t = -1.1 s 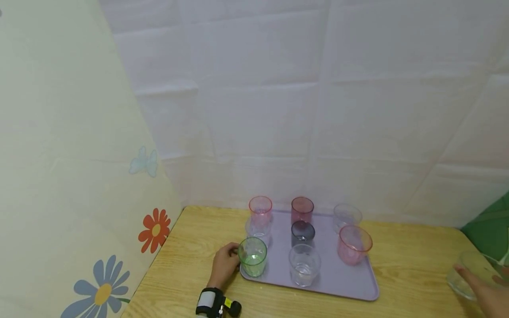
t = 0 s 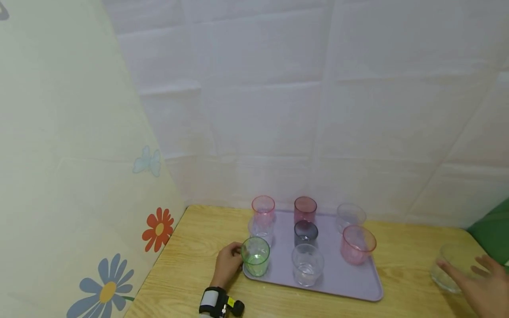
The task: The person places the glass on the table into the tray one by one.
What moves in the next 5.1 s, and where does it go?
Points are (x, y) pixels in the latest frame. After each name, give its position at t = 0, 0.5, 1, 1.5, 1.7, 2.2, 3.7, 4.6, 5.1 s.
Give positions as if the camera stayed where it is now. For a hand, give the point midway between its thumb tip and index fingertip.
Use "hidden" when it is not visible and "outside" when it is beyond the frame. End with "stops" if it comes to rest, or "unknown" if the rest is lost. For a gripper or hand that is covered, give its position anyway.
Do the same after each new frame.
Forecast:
clear wide glass: (454, 269) (439, 263) (432, 263) (423, 265) (418, 266) (410, 266) (396, 268) (380, 271) (372, 273)
right hand: (479, 262) (462, 257) (454, 257) (443, 257) (438, 257) (427, 256) (407, 259) (390, 262) (381, 265)

